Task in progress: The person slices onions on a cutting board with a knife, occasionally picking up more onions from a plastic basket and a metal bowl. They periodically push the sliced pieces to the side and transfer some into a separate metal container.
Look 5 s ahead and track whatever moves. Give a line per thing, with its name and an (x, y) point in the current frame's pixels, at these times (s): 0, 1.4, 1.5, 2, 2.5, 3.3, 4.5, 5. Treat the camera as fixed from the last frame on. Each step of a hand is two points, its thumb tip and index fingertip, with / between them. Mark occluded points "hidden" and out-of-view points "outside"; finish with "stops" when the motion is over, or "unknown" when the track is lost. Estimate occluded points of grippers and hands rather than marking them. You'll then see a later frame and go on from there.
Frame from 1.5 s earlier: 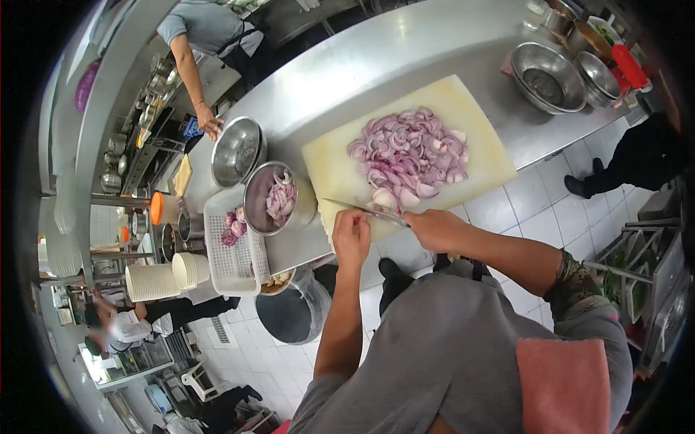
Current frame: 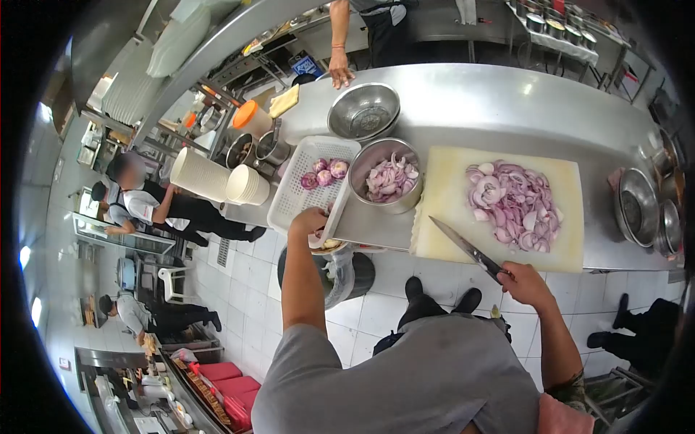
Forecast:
kitchen knife: (476, 255) (491, 253) (485, 250) (498, 244) (495, 253) (489, 252) (485, 243) (493, 250)
dark red onion: (318, 230) (468, 232) (466, 231) (474, 239) (475, 241) (475, 242) (458, 236) (467, 236)
left hand: (330, 224)/(325, 221) (461, 235)/(460, 231) (461, 234)/(460, 230) (470, 239)/(472, 229) (470, 244)/(471, 236) (471, 242)/(471, 237) (462, 238)/(457, 234) (466, 241)/(463, 231)
right hand: (500, 276)/(504, 279) (525, 295)/(523, 282) (510, 283)/(508, 273) (520, 280)/(521, 268) (518, 288)/(517, 278) (510, 284)/(510, 274) (506, 271)/(504, 261) (521, 287)/(518, 276)

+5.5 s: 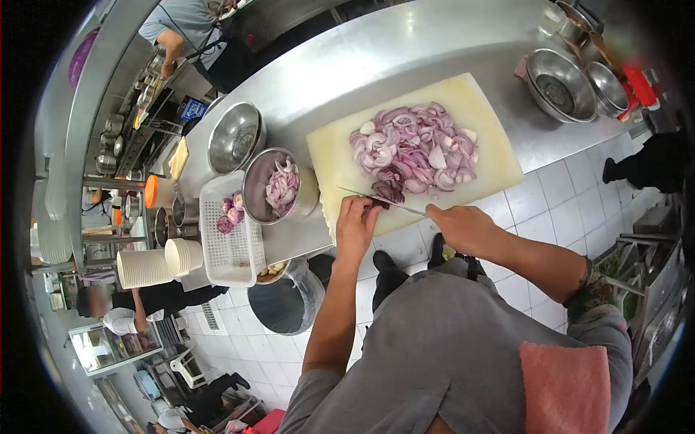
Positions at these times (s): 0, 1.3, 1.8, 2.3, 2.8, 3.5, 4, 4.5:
kitchen knife: (400, 207) (395, 211) (391, 208) (386, 204) (394, 214) (392, 223) (408, 197) (398, 202)
dark red onion half: (389, 178) (389, 178) (389, 178) (389, 178) (389, 178) (395, 180) (372, 211) (376, 208)
left hand: (378, 209)/(370, 202) (366, 211)/(365, 207) (366, 210)/(364, 207) (365, 209)/(363, 206) (365, 209)/(363, 206) (387, 184)/(395, 172) (371, 222)/(369, 205) (378, 216)/(371, 204)
right hand: (446, 227)/(438, 218) (440, 233)/(433, 222) (430, 227)/(423, 215) (430, 227)/(422, 217) (435, 235)/(427, 224) (419, 238)/(410, 225) (452, 221)/(442, 207) (441, 220)/(432, 210)

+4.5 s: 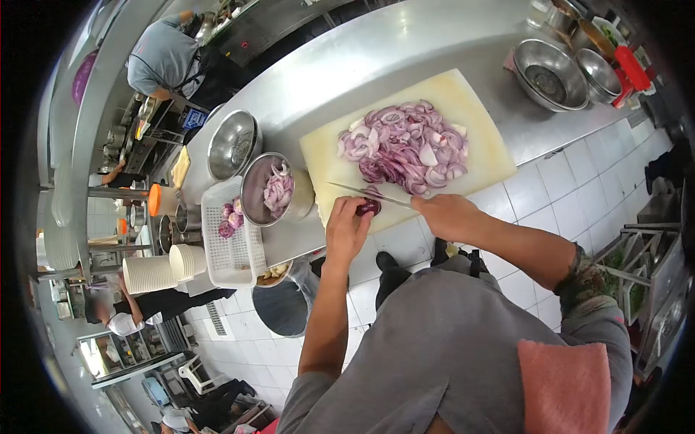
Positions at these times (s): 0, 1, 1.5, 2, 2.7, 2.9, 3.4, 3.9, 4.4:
left hand: (370, 214)/(363, 203) (370, 211)/(361, 201) (365, 209)/(359, 199) (366, 208)/(360, 202) (360, 207)/(357, 203) stops
right hand: (432, 216)/(423, 206) (421, 220)/(416, 211) (435, 221)/(427, 209) (438, 223)/(429, 214) (431, 223)/(423, 214) (421, 222)/(412, 211) (418, 222)/(408, 212) (427, 232)/(419, 221) (436, 234)/(429, 223)

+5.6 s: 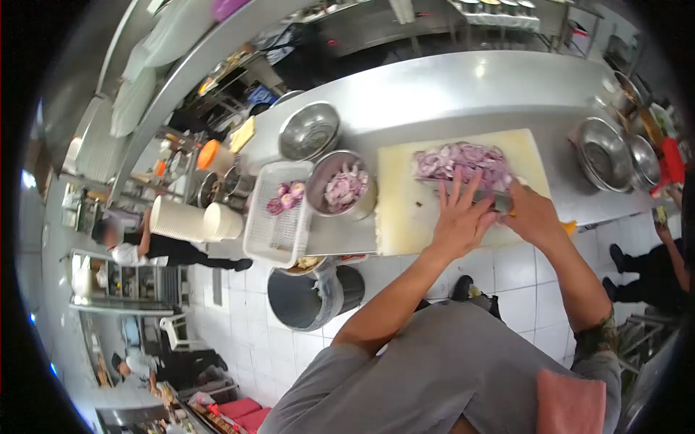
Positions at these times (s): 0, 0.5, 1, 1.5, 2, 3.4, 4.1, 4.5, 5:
kitchen knife: (483, 196) (535, 222) (420, 221) (417, 233) (459, 214) (444, 234) (441, 233) (442, 238) (443, 229)
peeled purple onion: (275, 205) (275, 205) (284, 191) (278, 202) (425, 219) (422, 224) stops
pile of sliced onions: (463, 169) (472, 180) stops
left hand: (483, 211)/(483, 189) (403, 191)/(399, 173) (288, 193)/(282, 181) (285, 191)/(281, 186) (423, 231)/(421, 208) (423, 229)/(421, 220) (418, 227)/(419, 222) (416, 229)/(416, 225) (424, 223)/(421, 219)
right hand: (502, 218)/(511, 196) (574, 259)/(582, 245) (446, 251)/(447, 244) (436, 255)/(436, 247) (484, 243)/(485, 237) (473, 266)/(470, 255) (474, 264)/(469, 253) (474, 269)/(469, 258) (465, 252)/(465, 243)

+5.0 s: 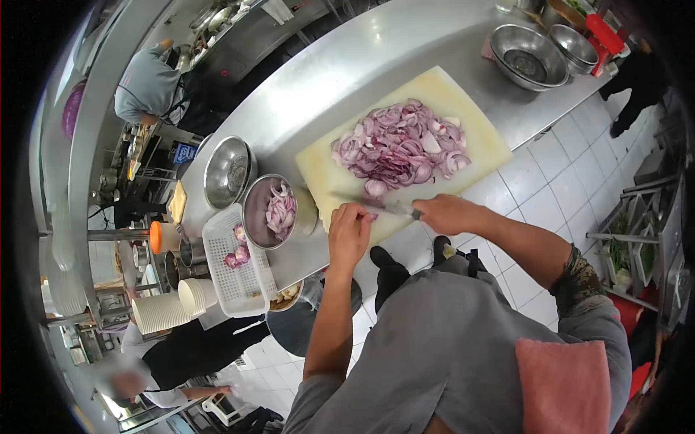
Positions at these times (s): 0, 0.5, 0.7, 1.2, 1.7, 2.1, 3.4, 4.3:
pale purple onion half: (376, 188) (376, 188) (376, 188) (376, 188) (376, 188) (376, 188) (370, 179) (367, 213)
left hand: (367, 212)/(362, 209) (367, 218)/(363, 212) (368, 215)/(362, 210) (362, 213)/(359, 210) (360, 216)/(358, 213) (359, 218)/(357, 214) (381, 180)/(371, 166) (369, 216)/(364, 208)
right hand: (423, 219)/(420, 210) (440, 231)/(430, 220) (439, 231)/(430, 220) (430, 220)/(421, 212) (435, 227)/(426, 219) (436, 232)/(428, 221) (418, 217)/(418, 210) (431, 221)/(421, 211)

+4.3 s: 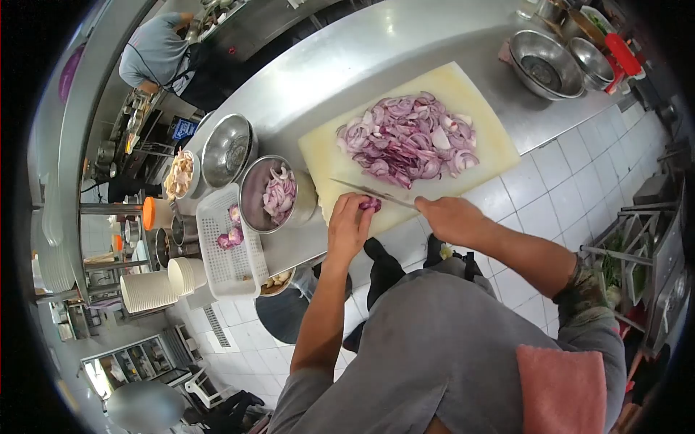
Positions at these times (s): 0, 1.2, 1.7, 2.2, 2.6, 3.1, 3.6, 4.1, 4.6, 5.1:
kitchen knife: (391, 199) (394, 191) (401, 204) (391, 199) (389, 201) (393, 205) (386, 203) (400, 217) (406, 157) (510, 150)
left hand: (371, 207)/(367, 198) (366, 209)/(362, 202) (374, 205)/(369, 199) (367, 204)/(364, 200) (365, 204)/(362, 201) (365, 205)/(363, 202) (365, 204)/(364, 200) (314, 202)/(309, 193) (401, 190)/(400, 166) (409, 159)/(404, 136)
right hand: (434, 218)/(425, 207) (428, 209)/(426, 201) (444, 225)/(436, 215) (436, 219)/(429, 211) (440, 222)/(430, 211) (441, 225)/(436, 217) (426, 219)/(420, 212) (445, 238)/(442, 229) (444, 167)/(444, 151) (548, 169)/(550, 151)

